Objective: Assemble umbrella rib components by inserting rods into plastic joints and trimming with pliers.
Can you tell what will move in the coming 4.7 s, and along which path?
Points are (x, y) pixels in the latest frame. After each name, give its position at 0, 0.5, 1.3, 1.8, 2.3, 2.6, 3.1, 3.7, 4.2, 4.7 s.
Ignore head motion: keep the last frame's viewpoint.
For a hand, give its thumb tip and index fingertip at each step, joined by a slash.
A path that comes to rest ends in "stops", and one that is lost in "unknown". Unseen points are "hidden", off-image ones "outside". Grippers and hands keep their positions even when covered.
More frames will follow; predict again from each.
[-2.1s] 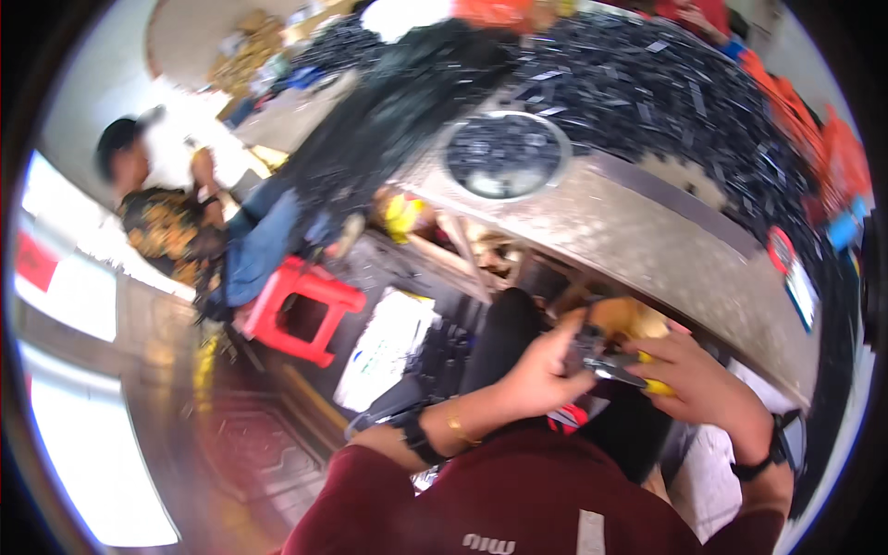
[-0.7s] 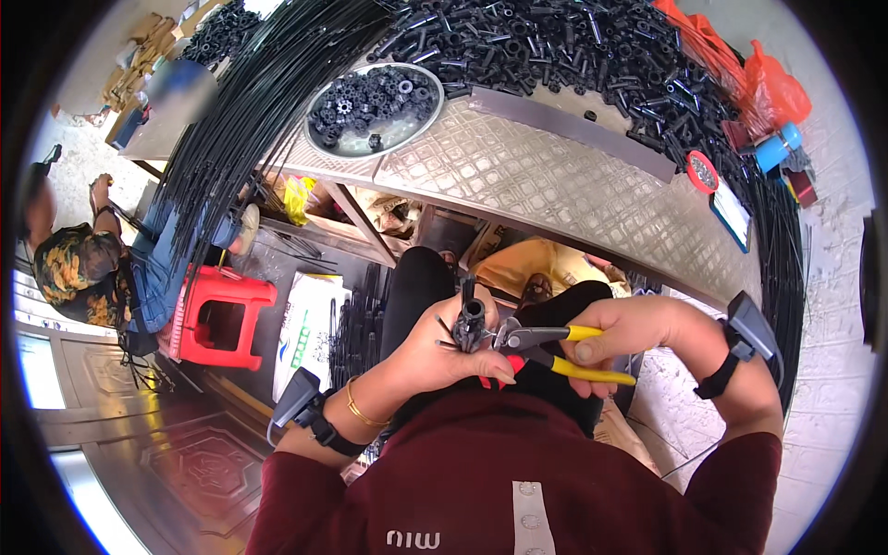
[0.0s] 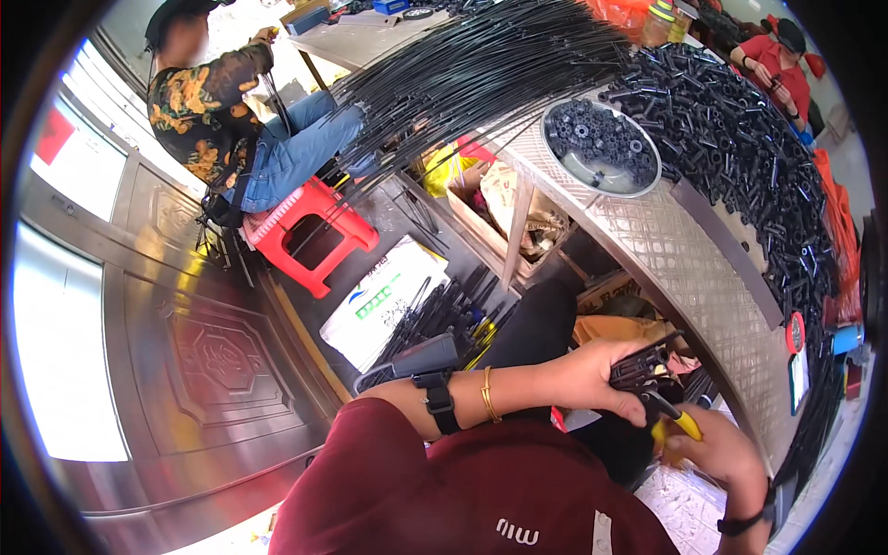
yellow-handled pliers: (670, 413) (661, 455) (657, 425) (639, 466) (666, 448) (642, 431) (653, 441) (655, 428) (654, 426) (683, 400)
black umbrella rib assembly: (641, 369) (647, 387) (628, 360) (648, 393) (661, 385) (630, 365) (642, 374) (646, 360) (646, 355) (668, 331)
left hand: (643, 421)/(653, 372) (632, 439)/(655, 393) (625, 414)/(654, 376) (634, 438)/(646, 407) (645, 442)/(660, 405) (620, 422)/(650, 389) (635, 440)/(652, 406) (644, 425)/(654, 394) (646, 423)/(653, 392) (671, 359)/(665, 346)
right hand: (675, 431)/(679, 387) (660, 484)/(641, 453) (671, 456)/(679, 402) (647, 476)/(609, 479) (647, 471)/(669, 434) (648, 455)/(629, 445) (664, 459)/(636, 461) (664, 445)/(640, 451) (661, 443)/(639, 446) (676, 431)/(677, 414)

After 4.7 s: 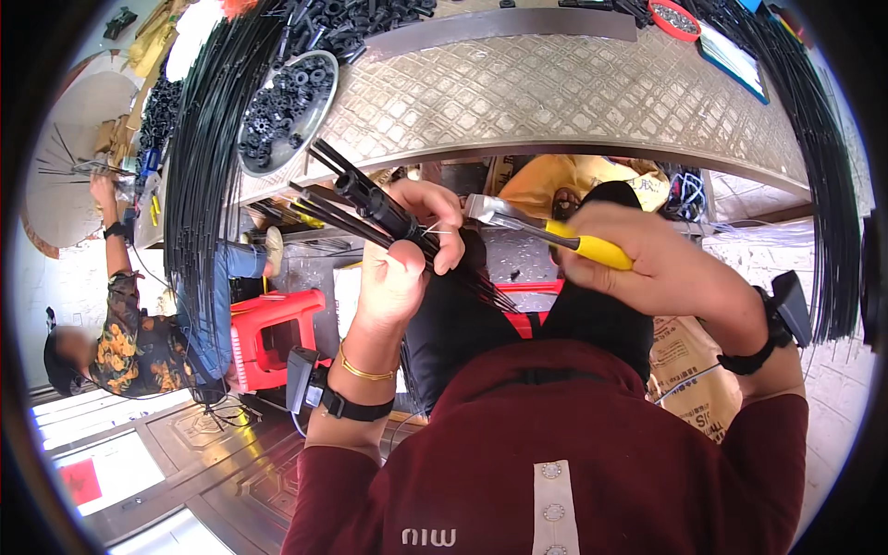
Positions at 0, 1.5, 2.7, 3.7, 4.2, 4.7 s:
yellow-handled pliers: (552, 233) (508, 234) (526, 249) (540, 299) (531, 289) (531, 205)
black umbrella rib assembly: (388, 222) (368, 217) (396, 234) (425, 226) (433, 212) (410, 184)
left hand: (381, 265)/(448, 214) (408, 232)/(424, 210) (477, 286)/(456, 220) (417, 275)/(492, 232) (424, 254)/(491, 219) (391, 206)/(466, 185)
right hand: (573, 276)/(566, 249) (559, 271)/(545, 242) (581, 314)/(544, 261) (567, 314)/(562, 339) (543, 307)/(538, 322) (588, 224)/(572, 206)

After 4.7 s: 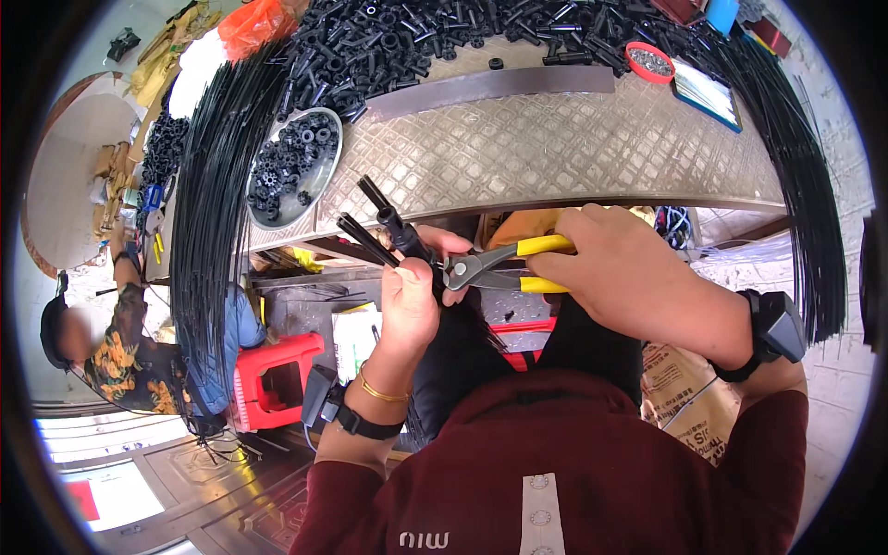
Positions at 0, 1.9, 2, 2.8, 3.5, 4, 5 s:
yellow-handled pliers: (519, 265) (666, 31) (665, 35) (648, 38) (650, 33) (667, 33) (458, 213)
black umbrella rib assembly: (413, 253) (390, 233) (392, 232) (397, 232) (400, 229) (396, 247) (409, 266)
left hand: (400, 275)/(461, 249) (362, 250)/(427, 204) (362, 251)/(427, 206) (367, 244)/(431, 218) (371, 241)/(432, 219) (375, 250)/(434, 232) (397, 292)/(441, 222)
right hand: (569, 279)/(555, 263) (652, 42)/(659, 62) (651, 45)/(658, 65) (646, 63)/(642, 61) (645, 55)/(646, 54) (649, 42)/(649, 47) (445, 253)/(450, 281)

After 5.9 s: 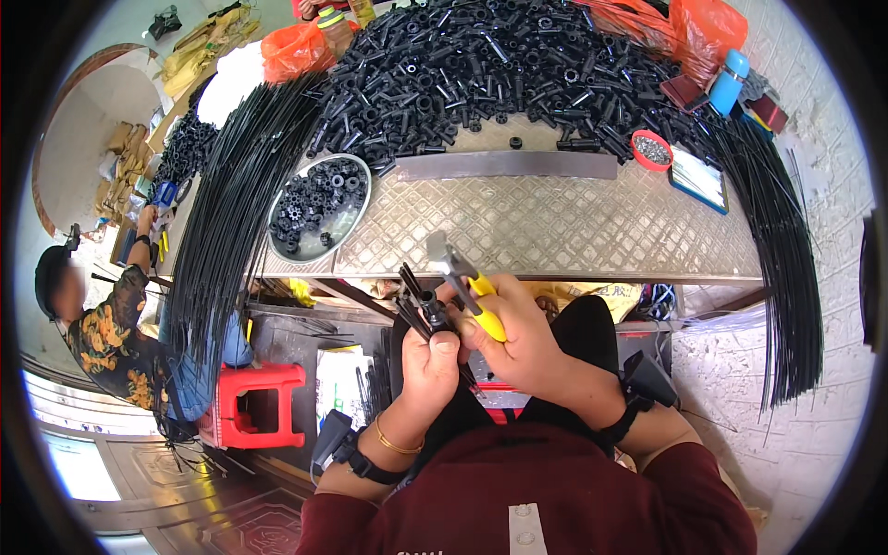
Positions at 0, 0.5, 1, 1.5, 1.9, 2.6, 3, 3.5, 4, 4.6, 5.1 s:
yellow-handled pliers: (472, 291) (462, 290) (510, 339) (501, 346) (498, 351) (496, 349) (474, 348) (495, 343) (569, 233) (577, 209) (591, 221)
black umbrella rib assembly: (434, 316) (426, 324) (409, 331) (409, 336) (409, 352) (403, 350) (387, 336) (400, 343) (347, 341) (381, 285) (338, 346)
left hand: (447, 334)/(460, 287) (416, 350)/(450, 277) (468, 373)/(443, 309) (474, 355)/(438, 330) (479, 381)/(442, 337) (474, 373)/(441, 337) (443, 345)/(421, 327) (468, 367)/(435, 326) (332, 372)/(375, 293) (413, 304)/(370, 250) (218, 299)/(244, 280)
right hand: (465, 325)/(468, 307) (450, 351)/(450, 313) (555, 354)/(552, 345) (542, 366)/(535, 355) (536, 369)/(521, 347) (536, 365)/(527, 344) (506, 362)/(500, 348) (536, 357)/(528, 337) (584, 265)/(581, 242) (599, 241)/(603, 223) (460, 450)/(435, 401)

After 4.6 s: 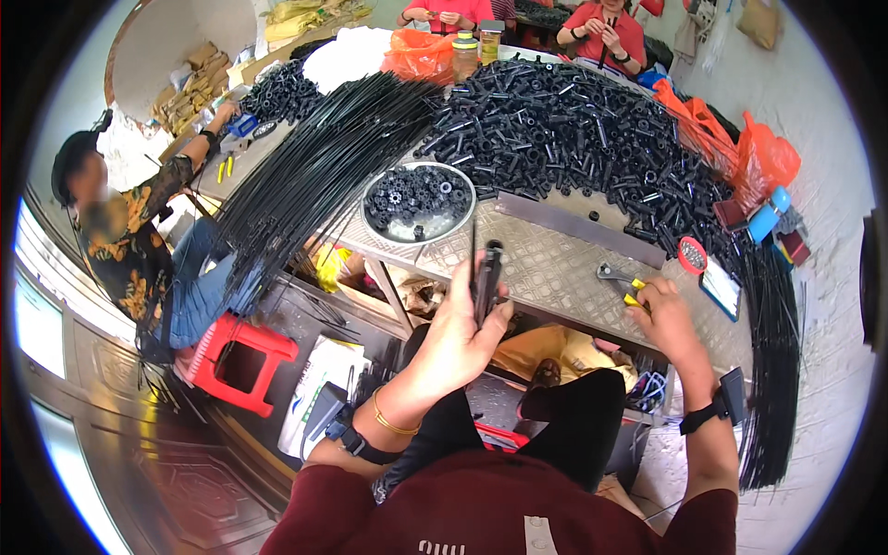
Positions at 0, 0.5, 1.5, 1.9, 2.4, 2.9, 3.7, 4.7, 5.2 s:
black umbrella rib assembly: (484, 284) (445, 317) (519, 383) (524, 393) (517, 379) (508, 368) (507, 355) (502, 339) (509, 342)
black plastic notched cap: hidden hidden hidden hidden hidden hidden (486, 277) (484, 291) (492, 307)
left hand: (503, 309)/(487, 253) (351, 231)/(381, 227) (540, 391)/(533, 353) (524, 399)/(516, 375) (521, 390)/(499, 363) (416, 230)/(406, 226) (487, 267)/(500, 278) (486, 278)/(478, 283) (493, 327)/(502, 295)
right hand: (635, 316)/(642, 302) (484, 451)/(472, 403) (500, 407)/(513, 404) (530, 412)/(524, 404) (508, 396)/(501, 383) (503, 380)/(498, 374) (499, 361)/(497, 362) (491, 338)/(483, 339) (497, 345)/(491, 346)

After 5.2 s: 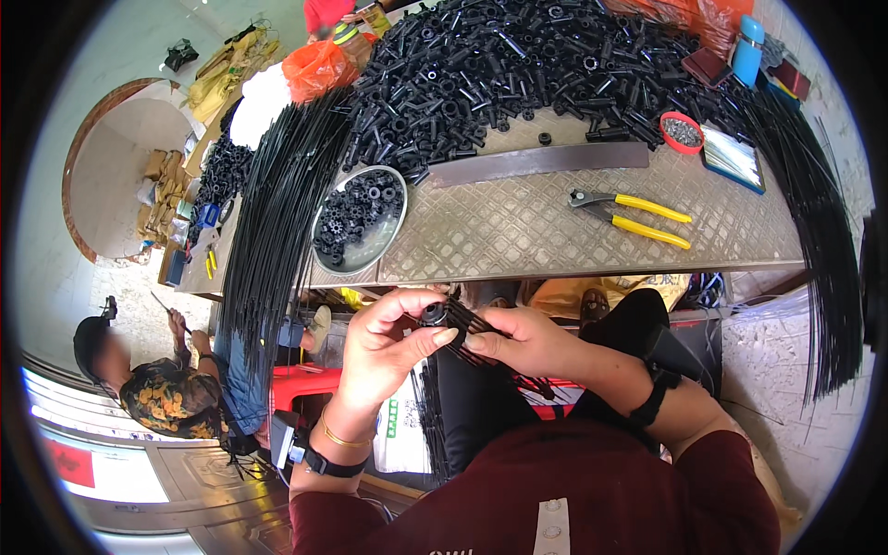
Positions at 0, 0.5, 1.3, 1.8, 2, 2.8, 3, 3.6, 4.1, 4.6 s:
yellow-handled pliers: (627, 215) (627, 215) (627, 215) (627, 215) (627, 215) (627, 215) (627, 215) (597, 209) (594, 273) (546, 284)
black umbrella rib assembly: (479, 337) (475, 341) (475, 416) (477, 382) (468, 374) (496, 363) (485, 350) (498, 371) (482, 362) (483, 366)
black plastic notched cap: (436, 315) (440, 326) (465, 427) (458, 376) (455, 369) (462, 341) (468, 340) (461, 360) (446, 321) (450, 316)
left hand: (447, 335)/(441, 298) (445, 349)/(444, 308) (433, 449)/(529, 347) (485, 415)/(481, 372) (498, 373)/(474, 356) (492, 343)/(474, 332) (491, 342)/(478, 328) (455, 386)/(485, 347) (430, 326)/(482, 314) (436, 319)/(477, 296)
right hand: (470, 343)/(472, 341) (466, 355)/(465, 361) (471, 437)/(455, 417) (466, 412)/(477, 407) (468, 399)/(474, 380) (498, 351)/(514, 345) (500, 358)/(514, 354) (604, 242)/(613, 219) (620, 294)/(614, 268) (575, 280)/(557, 262)

